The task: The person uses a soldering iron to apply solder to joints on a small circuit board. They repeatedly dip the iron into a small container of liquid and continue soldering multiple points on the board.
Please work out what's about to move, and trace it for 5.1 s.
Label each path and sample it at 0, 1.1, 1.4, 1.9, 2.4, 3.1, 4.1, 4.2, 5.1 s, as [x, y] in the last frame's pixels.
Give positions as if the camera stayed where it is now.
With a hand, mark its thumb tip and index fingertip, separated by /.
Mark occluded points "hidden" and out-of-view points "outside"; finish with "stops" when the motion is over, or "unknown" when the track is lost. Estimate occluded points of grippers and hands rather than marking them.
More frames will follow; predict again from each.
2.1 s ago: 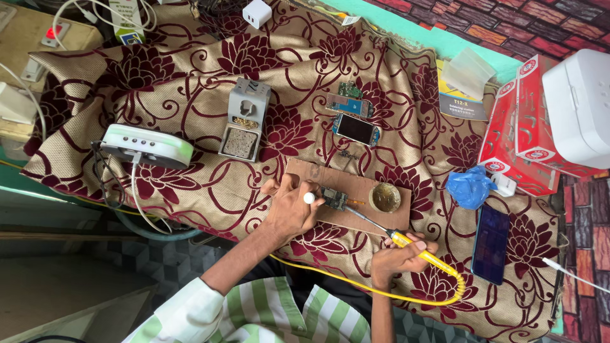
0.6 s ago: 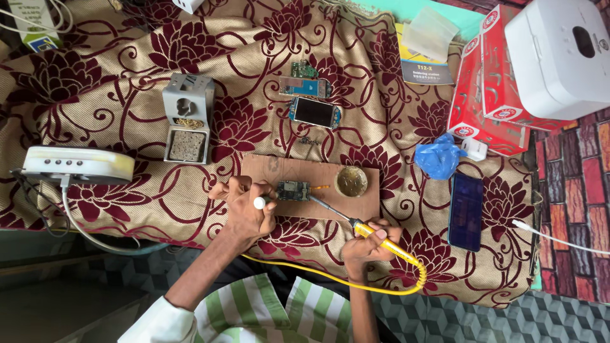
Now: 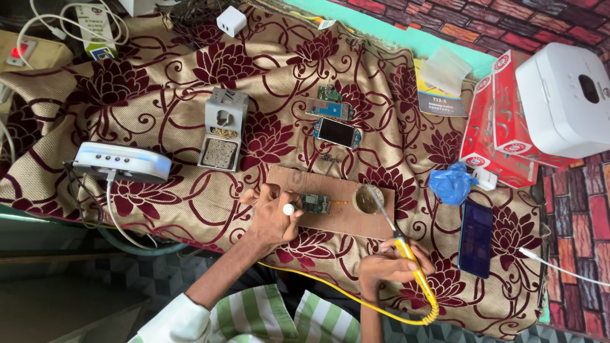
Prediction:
yellow soldering iron: [404, 250] [396, 245] [397, 240] [409, 246] [385, 242] [376, 223] [364, 216] [369, 214] [404, 224]
right hand: [416, 264]/[414, 249] [408, 252]/[405, 245] [413, 250]/[406, 244] [438, 257]/[415, 247] [406, 249]/[399, 240] [393, 217]/[387, 226] [376, 212]/[371, 215] [386, 214]/[379, 216] [417, 226]/[415, 224]

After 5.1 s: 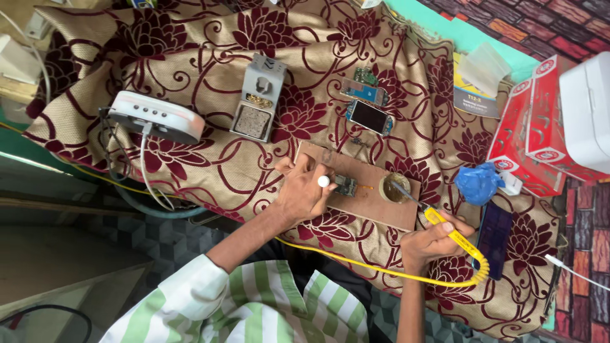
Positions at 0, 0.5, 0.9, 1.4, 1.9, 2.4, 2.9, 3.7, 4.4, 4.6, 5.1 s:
yellow soldering iron: [435, 217] [446, 245] [414, 237] [409, 231] [403, 231] [398, 230] [398, 232] [389, 199] [392, 184] [393, 185] [402, 187]
green screwdriver with white cap: [325, 181] [323, 180] [324, 181] [322, 181] [323, 181] [323, 180] [325, 181] [328, 181] [328, 183] [330, 192] [321, 172]
left hand: [332, 183]/[329, 175] [332, 183]/[331, 174] [332, 183]/[329, 176] [332, 184]/[328, 178] [331, 182]/[327, 175] [332, 181]/[328, 177] [331, 181]/[328, 178] [333, 183]/[331, 173] [333, 190]/[328, 182] [317, 197]/[327, 190] [291, 188]/[320, 181]
right hand: [450, 221]/[444, 219] [479, 261]/[445, 247] [443, 249]/[421, 236] [441, 240]/[420, 233] [431, 239]/[412, 232] [426, 237]/[409, 232] [426, 236]/[409, 234] [402, 187]/[398, 197] [394, 180]/[397, 177] [397, 181]/[400, 178] [398, 183]/[405, 183]

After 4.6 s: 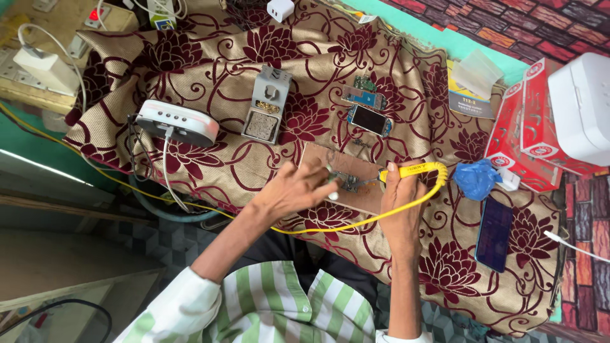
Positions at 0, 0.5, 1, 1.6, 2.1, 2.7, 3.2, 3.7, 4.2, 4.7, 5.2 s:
yellow soldering iron: [389, 175] [397, 176] [385, 180] [387, 180] [389, 182] [386, 183] [387, 186] [386, 188] [413, 224] [409, 222] [398, 217]
green screwdriver with white cap: [333, 187] [323, 168] [313, 166] [313, 166] [313, 166] [310, 167] [324, 155] [323, 161] [320, 166] [311, 165] [316, 176]
left hand: [320, 191]/[329, 184] [296, 183]/[322, 176] outside/[389, 301] [372, 298]/[373, 262] [322, 178]/[308, 154] [314, 170]/[306, 166] [319, 161]/[321, 153] [328, 161]/[322, 152] [325, 169]/[312, 167] [316, 164]/[306, 164] [321, 175]/[313, 177]
right hand: [392, 170]/[396, 169] [393, 171]/[400, 172] [382, 172]/[386, 181] [389, 171]/[393, 180] [394, 170]/[396, 179] [389, 174]/[391, 182] [391, 177]/[392, 184] [390, 183]/[386, 185] [442, 231]/[418, 224] [438, 231]/[414, 225] [419, 217]/[407, 218]

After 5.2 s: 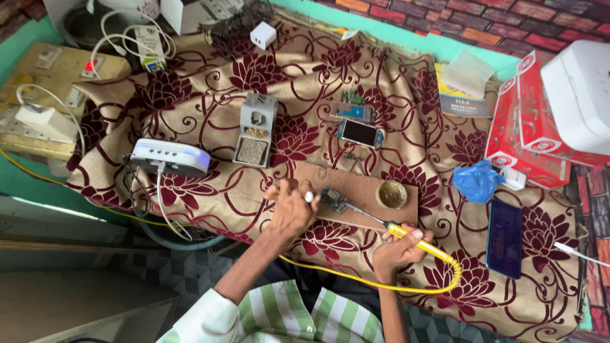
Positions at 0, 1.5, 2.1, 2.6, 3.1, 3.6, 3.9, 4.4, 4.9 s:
green screwdriver with white cap: [312, 196] [303, 204] [313, 172] [315, 183] [308, 186] [306, 186] [297, 170] [316, 173] [317, 184]
left hand: [317, 194]/[310, 197] [298, 219]/[305, 214] [294, 190]/[316, 180] [272, 196]/[314, 198] [261, 192]/[308, 206] [282, 197]/[299, 188] [293, 170]/[296, 164] [306, 172]/[312, 165] [309, 183]/[319, 174]
right hand: [419, 230]/[408, 232] [424, 241]/[409, 236] [420, 246]/[407, 239] [422, 248]/[407, 239] [425, 250]/[411, 241] [424, 247]/[408, 239] [421, 245]/[405, 238] [422, 244]/[405, 238] [423, 233]/[408, 230]

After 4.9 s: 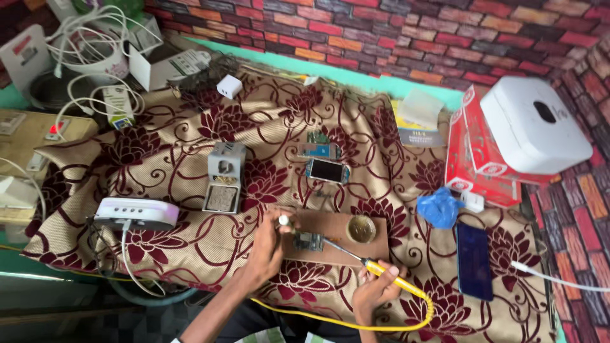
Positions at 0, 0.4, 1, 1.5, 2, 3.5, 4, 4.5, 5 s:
yellow soldering iron: [375, 269] [382, 269] [382, 269] [381, 267] [378, 263] [379, 264] [380, 267] [369, 258] [351, 242]
left hand: [281, 225]/[289, 216] [284, 220]/[289, 213] [285, 220]/[294, 207] [290, 220]/[296, 210] [297, 226]/[295, 212] [286, 225]/[297, 216] [284, 225]/[292, 216] [290, 221]/[293, 215] [290, 223]/[294, 215]
right hand: [397, 264]/[383, 262] [407, 273]/[389, 267] [406, 273]/[386, 267] [404, 268]/[384, 268] [401, 263]/[382, 260] [402, 262]/[382, 262] [404, 266]/[382, 265] [386, 251]/[376, 258] [353, 235]/[352, 238]

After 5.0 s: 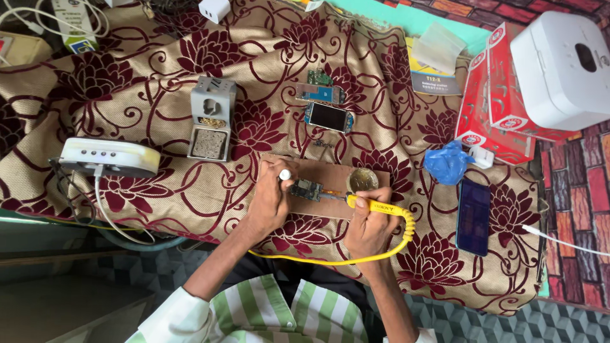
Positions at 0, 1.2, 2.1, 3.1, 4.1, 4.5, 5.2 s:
yellow soldering iron: [357, 202] [415, 213] [397, 231] [378, 223] [364, 216] [388, 227] [381, 217]
left hand: [288, 178]/[292, 170] [288, 184]/[289, 181] [292, 179]/[291, 176] [295, 180]/[293, 181] [294, 184]/[293, 179] [296, 185]/[293, 184] [295, 184]/[296, 179]
right hand: [362, 195]/[358, 198] [428, 212]/[422, 220] [424, 236]/[403, 231] [397, 217]/[386, 226] [376, 210]/[375, 216] [412, 225]/[400, 225] [399, 209]/[391, 216]

